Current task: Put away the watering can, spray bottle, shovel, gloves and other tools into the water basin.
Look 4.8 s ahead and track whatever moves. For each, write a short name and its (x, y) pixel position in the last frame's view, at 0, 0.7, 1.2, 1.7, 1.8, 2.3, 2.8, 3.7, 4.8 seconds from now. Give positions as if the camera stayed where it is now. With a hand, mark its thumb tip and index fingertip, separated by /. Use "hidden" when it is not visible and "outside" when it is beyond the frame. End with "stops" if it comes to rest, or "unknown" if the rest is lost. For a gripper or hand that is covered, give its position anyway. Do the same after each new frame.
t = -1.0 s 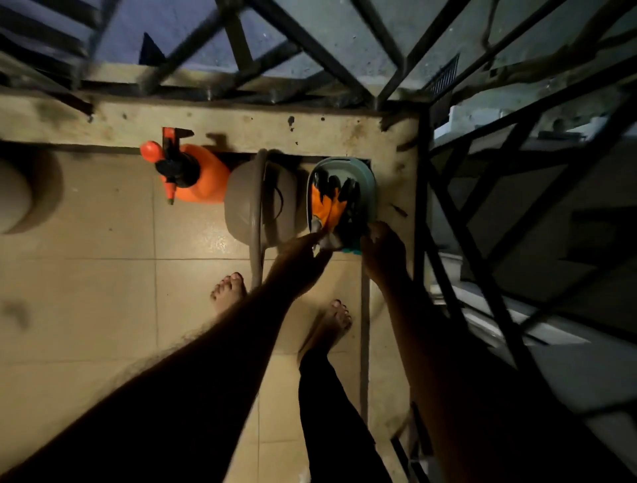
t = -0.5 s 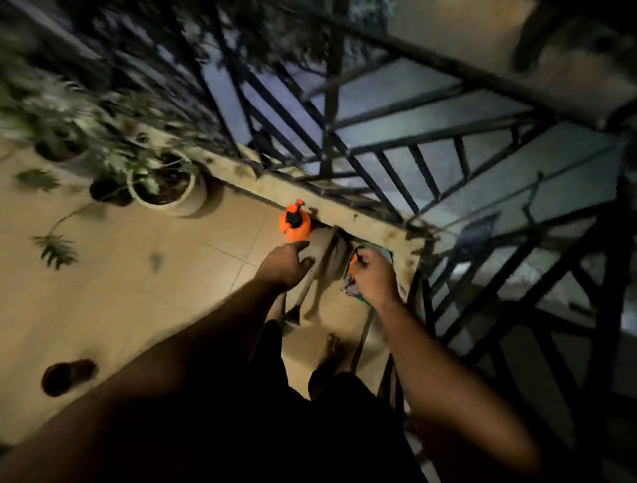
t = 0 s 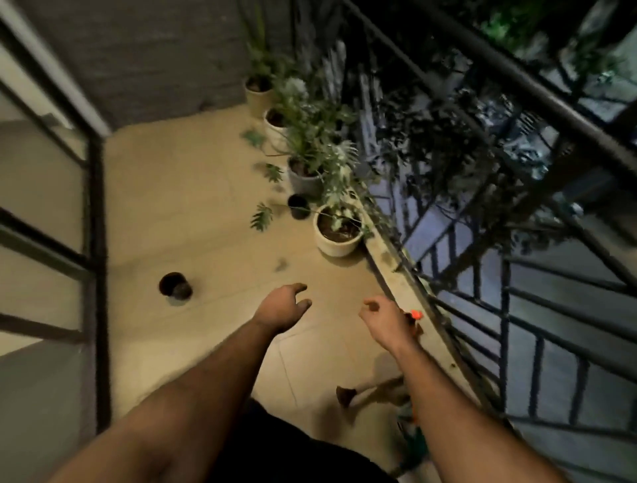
small black plastic pot: (175, 288) (175, 288) (175, 288) (175, 288) (175, 288) (179, 275) (226, 228) (348, 256) (380, 294)
left hand: (309, 301)/(304, 287) (119, 246)/(119, 244) (115, 221)/(113, 222) (147, 252)/(143, 255) (154, 265)/(149, 268) (172, 266)/(170, 266) (211, 216)/(217, 217) (341, 240)/(342, 242) (374, 287)/(372, 284)
right hand: (360, 313)/(363, 305) (168, 241)/(173, 242) (155, 214)/(160, 218) (169, 261)/(173, 261) (174, 272)/(181, 272) (186, 273)/(191, 270) (232, 232)/(237, 232) (352, 263)/(352, 261) (377, 300)/(380, 303)

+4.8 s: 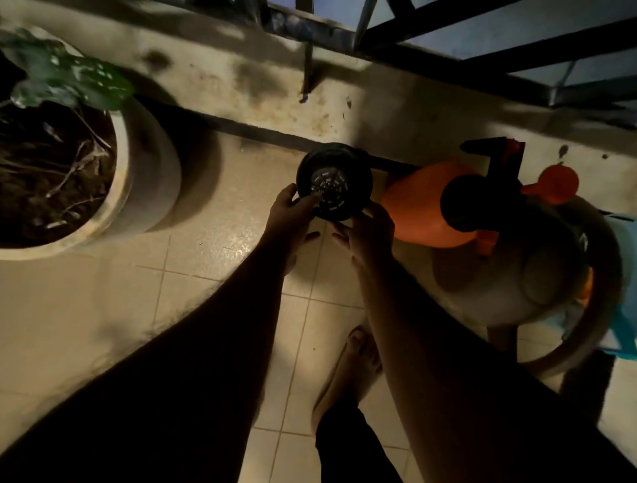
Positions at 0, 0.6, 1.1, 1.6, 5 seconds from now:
small black plastic pot: outside outside outside outside (237, 206)
left hand: (318, 195)/(300, 185) (294, 229)/(255, 211) unknown
right hand: (348, 208)/(356, 200) (328, 246)/(334, 234) unknown

